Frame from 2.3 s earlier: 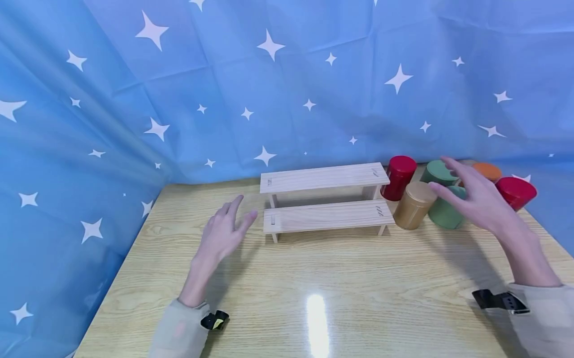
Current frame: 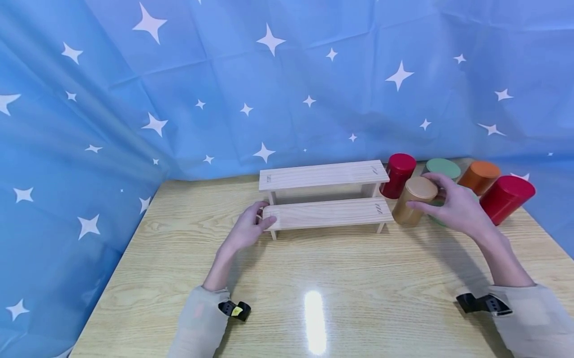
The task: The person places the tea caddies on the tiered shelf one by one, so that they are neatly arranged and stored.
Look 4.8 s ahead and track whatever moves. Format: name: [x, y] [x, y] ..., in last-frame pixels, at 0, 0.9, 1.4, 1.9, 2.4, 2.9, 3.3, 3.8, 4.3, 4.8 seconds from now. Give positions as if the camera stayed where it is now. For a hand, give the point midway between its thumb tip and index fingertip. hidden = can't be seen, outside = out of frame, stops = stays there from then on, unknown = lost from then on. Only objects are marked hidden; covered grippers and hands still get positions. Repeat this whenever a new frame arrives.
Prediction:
gold tea caddy: [414, 201] [421, 184] [397, 182] [370, 183] [345, 187] [318, 195] [301, 199] [288, 201] stops
right hand: [424, 192] [433, 174] [408, 171] [378, 173] [351, 177] [323, 184] [304, 188] [290, 191] stops

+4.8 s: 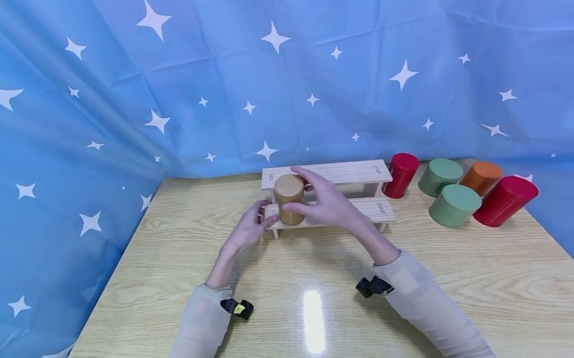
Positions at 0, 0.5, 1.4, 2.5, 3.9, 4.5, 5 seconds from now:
right hand: [294, 188] [310, 186] [358, 178] [431, 173] [456, 193] [461, 196] [461, 187]

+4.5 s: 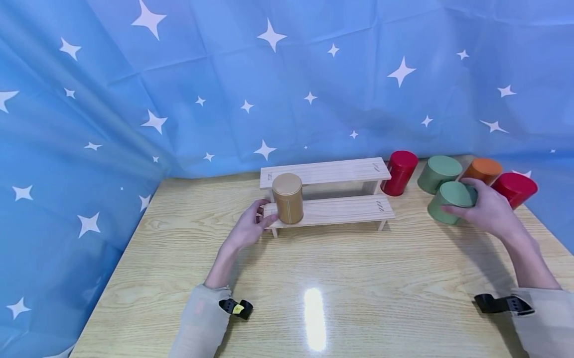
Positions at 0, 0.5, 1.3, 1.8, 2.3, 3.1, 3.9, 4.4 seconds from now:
green tea caddy: [450, 203] [449, 195] [434, 184] [411, 184] [386, 188] [348, 194] [330, 200] [327, 201]
right hand: [460, 194] [460, 184] [443, 176] [419, 176] [392, 180] [350, 187] [333, 194] [329, 194]

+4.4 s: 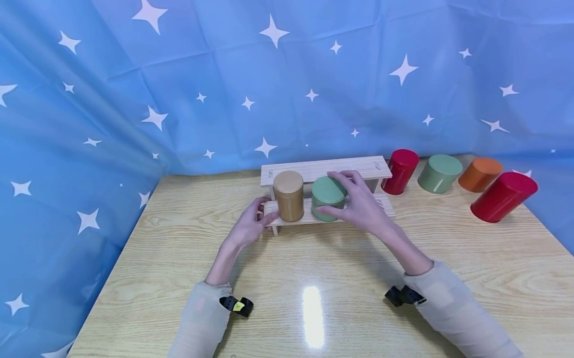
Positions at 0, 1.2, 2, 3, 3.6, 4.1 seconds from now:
right hand: [330, 192] [353, 182] [400, 176] [463, 168] [500, 163] [525, 171]

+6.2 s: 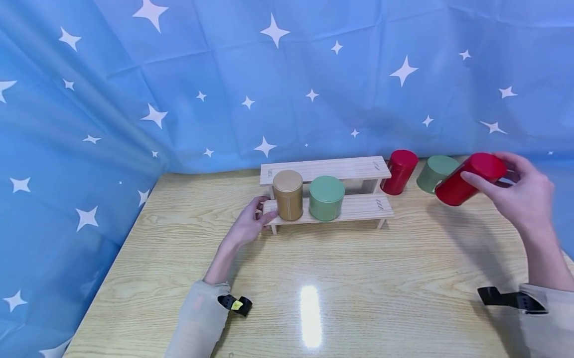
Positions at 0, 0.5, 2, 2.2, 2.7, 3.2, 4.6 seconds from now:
large red tea caddy: [470, 179] [444, 179] [373, 190] [368, 190] stops
right hand: [489, 164] [463, 164] [381, 177] [376, 176] [371, 175] [381, 171] [458, 155]

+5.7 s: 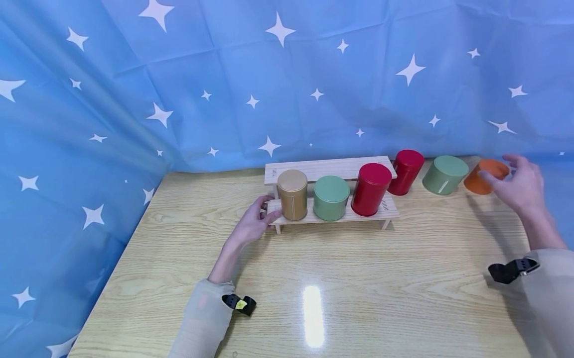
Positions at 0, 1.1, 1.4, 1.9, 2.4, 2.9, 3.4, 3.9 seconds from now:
orange tea caddy: [485, 176] [482, 178] [481, 177] [494, 169] [493, 157] [470, 143] [437, 132] [403, 127]
right hand: [506, 163] [499, 169] [499, 168] [515, 162] [511, 148] [488, 132] [451, 127] [414, 121]

